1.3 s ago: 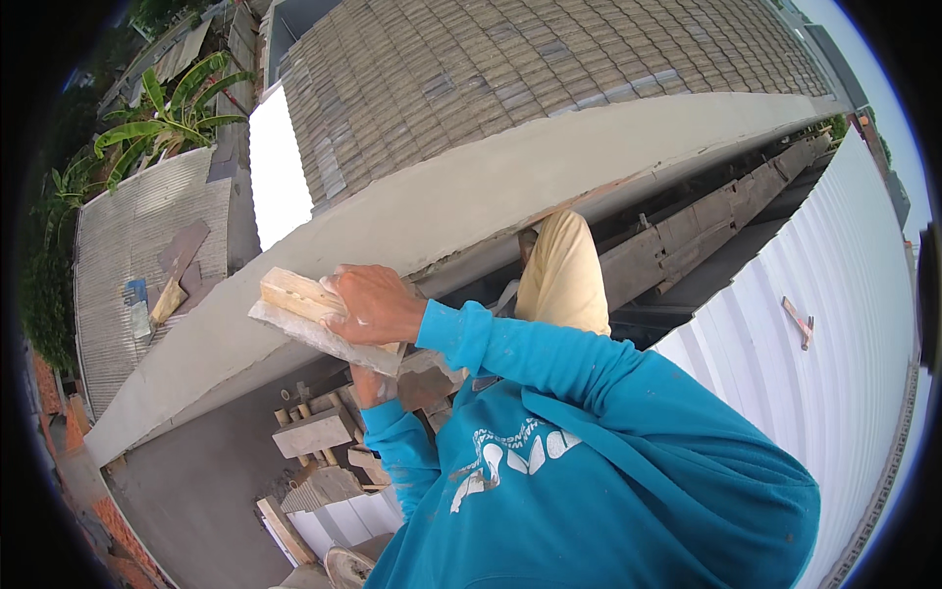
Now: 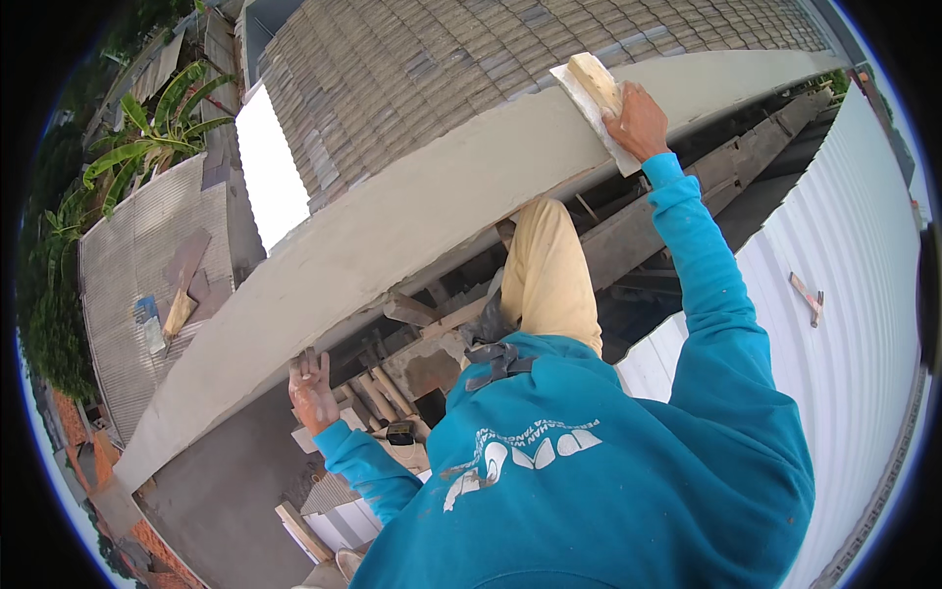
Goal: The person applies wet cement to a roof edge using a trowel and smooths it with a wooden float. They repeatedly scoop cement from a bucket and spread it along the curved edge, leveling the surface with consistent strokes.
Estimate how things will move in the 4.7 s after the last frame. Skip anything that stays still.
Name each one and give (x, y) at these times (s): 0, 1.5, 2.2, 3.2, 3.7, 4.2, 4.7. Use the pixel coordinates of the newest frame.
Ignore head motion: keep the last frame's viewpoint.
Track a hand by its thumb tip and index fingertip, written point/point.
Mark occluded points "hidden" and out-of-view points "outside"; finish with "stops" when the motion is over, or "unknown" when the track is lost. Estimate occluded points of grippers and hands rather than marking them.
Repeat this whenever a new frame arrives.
plastering float with wooden handle: (599, 110) (205, 410) (276, 211) (299, 284) (197, 386) (169, 422) (209, 383)
left hand: (306, 372)/(295, 348) (327, 361)/(307, 340) (279, 382)/(274, 378) (229, 394)/(223, 399) (234, 394)/(227, 402) (235, 399)/(229, 404) (240, 391)/(232, 399)
right hand: (608, 110)/(624, 95) (203, 406)/(205, 376) (297, 218)/(268, 189) (314, 255)/(275, 284) (192, 358)/(181, 385) (161, 402)/(153, 420) (186, 365)/(185, 382)

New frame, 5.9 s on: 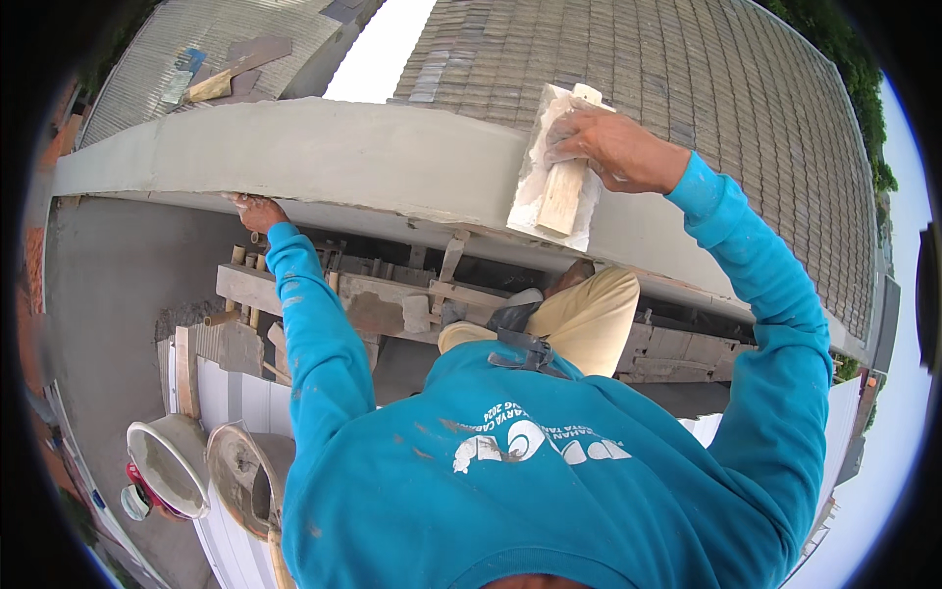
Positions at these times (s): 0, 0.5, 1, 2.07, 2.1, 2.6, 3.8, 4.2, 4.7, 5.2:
plastering float with wooden handle: (559, 169) (618, 223) (705, 254) (745, 278) (745, 265) (597, 205) (197, 226) (497, 275) (556, 292) (559, 267)
left hand: (247, 188)/(229, 192) (265, 207)/(264, 196) (270, 195)/(270, 185) (315, 297)/(317, 297) (320, 302)/(322, 303) (351, 312)/(343, 304) (336, 337)/(323, 327) (352, 309)/(346, 292) (369, 309)/(388, 298) (368, 301)/(384, 291)
right hand: (600, 167)/(553, 154) (632, 228)/(605, 217) (711, 258)/(719, 233) (739, 259)/(750, 260) (747, 260)/(757, 261) (596, 201)/(617, 200) (191, 237)/(217, 210) (505, 296)/(508, 253) (567, 309)/(564, 287) (581, 271)/(573, 252)

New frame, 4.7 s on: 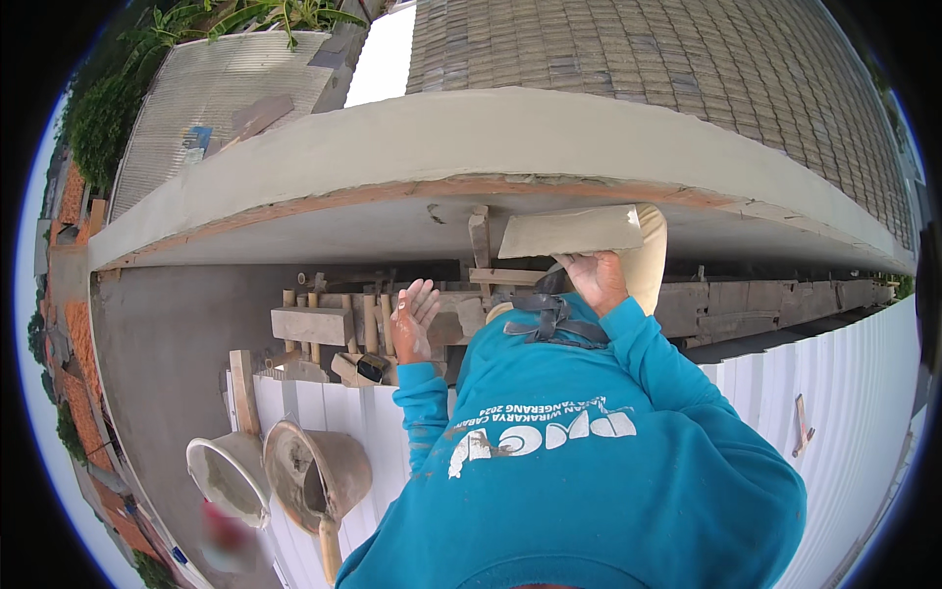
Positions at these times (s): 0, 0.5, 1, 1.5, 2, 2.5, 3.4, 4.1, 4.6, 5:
plastering float with wooden handle: (571, 231) (569, 208) (550, 205) (531, 195) (673, 225) (697, 225) (623, 208) (490, 217) (379, 246) (276, 245)
left hand: (400, 292)/(419, 282) (397, 285)/(414, 276) (396, 282)/(410, 273) (394, 278)/(407, 271) (387, 264)/(399, 257) (391, 243)/(401, 238) (397, 254)/(410, 249) (450, 276)/(445, 257) (356, 275)/(357, 247) (264, 267)/(260, 247)
right hand: (587, 244)/(579, 225) (590, 205)/(579, 191) (587, 194)/(560, 179) (572, 197)/(542, 177) (704, 238)/(689, 209) (721, 238)/(713, 214) (658, 209)/(638, 186) (525, 195)/(493, 185) (432, 274)/(415, 248) (514, 254)/(504, 216)

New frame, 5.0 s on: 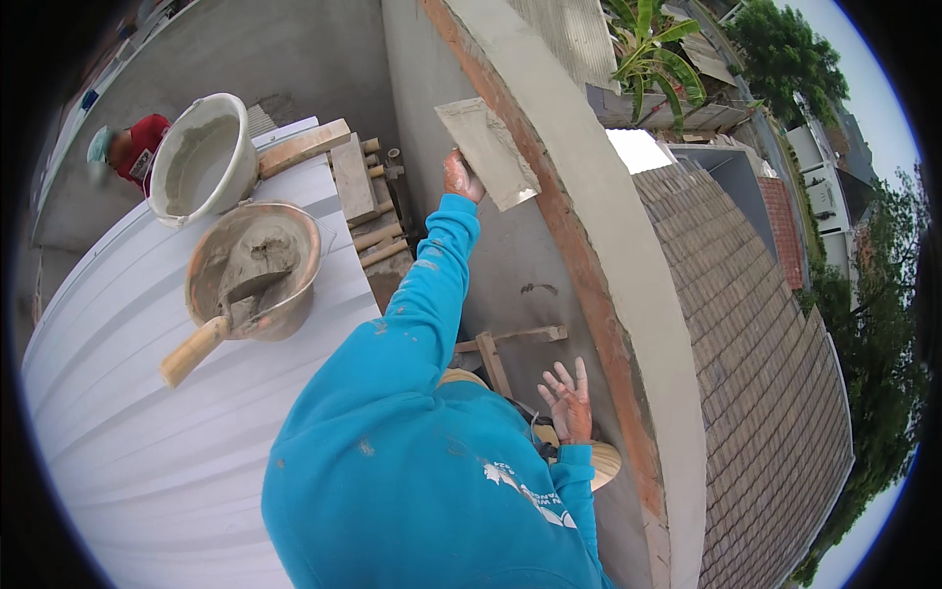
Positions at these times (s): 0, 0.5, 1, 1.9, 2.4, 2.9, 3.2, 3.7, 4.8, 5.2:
plastering float with wooden handle: (487, 153) (494, 123) (509, 147) (570, 255) (537, 237) (577, 301) (549, 281) (429, 225) (442, 50) (514, 20)
left hand: (462, 144)/(479, 135) (469, 111)/(486, 106) (483, 134)/(501, 130) (546, 236)/(565, 237) (509, 219)/(529, 211) (552, 277)/(573, 270) (517, 254)/(545, 246) (397, 221)/(417, 208) (431, 39)/(437, 33) (513, 21)/outside
right hand: (562, 388)/(579, 360) (571, 418)/(582, 396) (566, 415)/(577, 393) (564, 418)/(576, 398) (569, 427)/(582, 410) (571, 428)/(584, 410) (574, 426)/(587, 409) (570, 372)/(575, 358) (566, 379)/(569, 363) (569, 400)/(575, 385)

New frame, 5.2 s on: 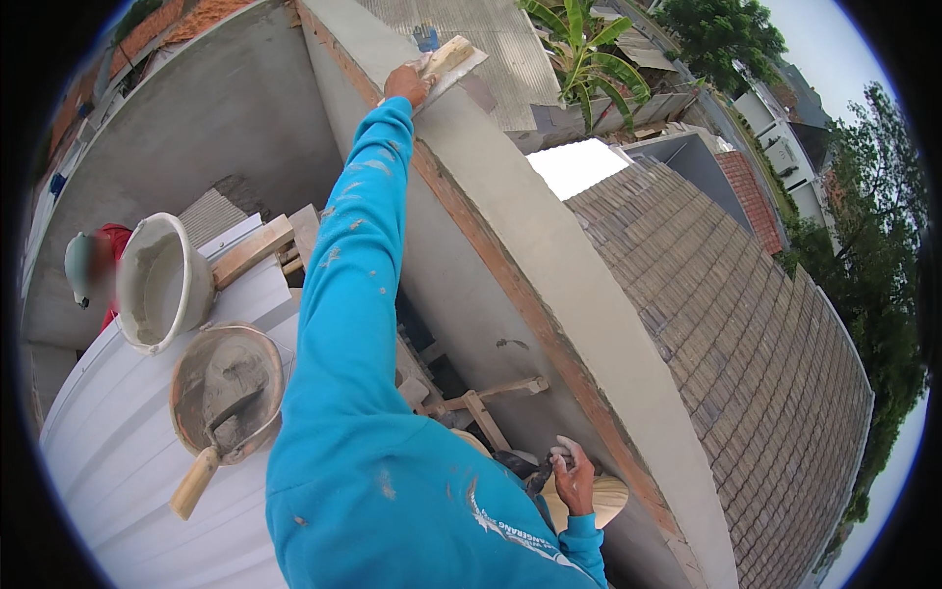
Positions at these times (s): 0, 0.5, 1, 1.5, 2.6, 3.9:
plastering float with wooden handle: (437, 75) (460, 120) (427, 87) (433, 86) (498, 191) (480, 153)
left hand: (437, 76)/(426, 54) (466, 121)/(452, 113) (425, 86)/(416, 75) (432, 87)/(427, 77) (506, 192)/(490, 173) (487, 153)/(477, 134)

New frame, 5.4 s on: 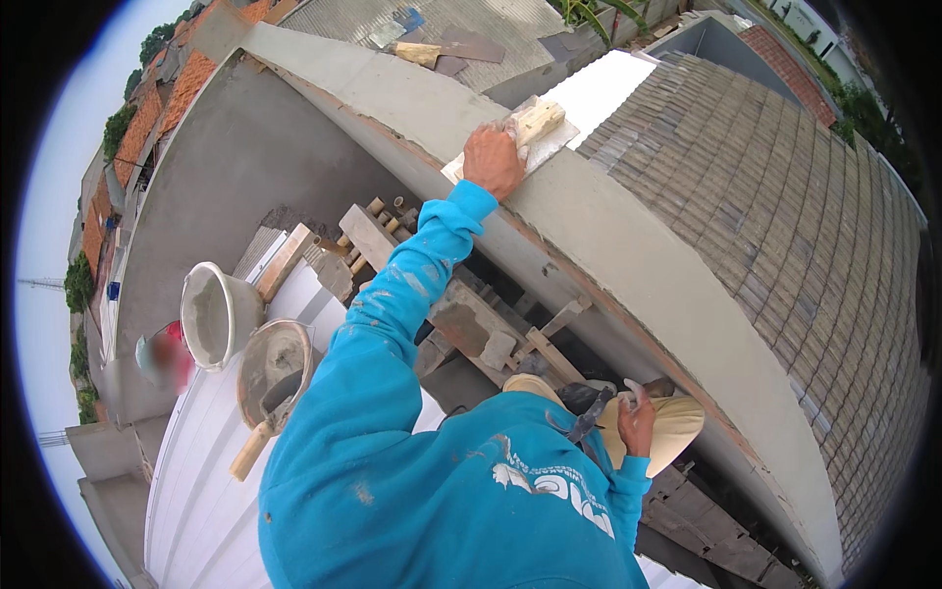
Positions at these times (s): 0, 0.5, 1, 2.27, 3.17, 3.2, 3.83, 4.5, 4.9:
plastering float with wooden handle: (514, 146) (415, 89) (337, 73) (500, 143) (677, 302) (664, 273) (618, 240) (388, 98) (538, 178)
left hand: (523, 153)/(510, 126) (421, 89)/(404, 86) (337, 74)/(328, 74) (504, 142)/(484, 127) (675, 293)/(668, 256) (672, 278)/(662, 241) (630, 257)/(622, 222) (387, 92)/(366, 93) (552, 172)/(519, 152)
right hand: (624, 397)/(627, 385) (626, 396)/(630, 378) (633, 411)/(637, 395) (626, 402)/(630, 387) (637, 421)/(642, 405) (639, 420)/(644, 404) (638, 413)/(642, 398) (635, 409)/(639, 393) (629, 410)/(634, 393)

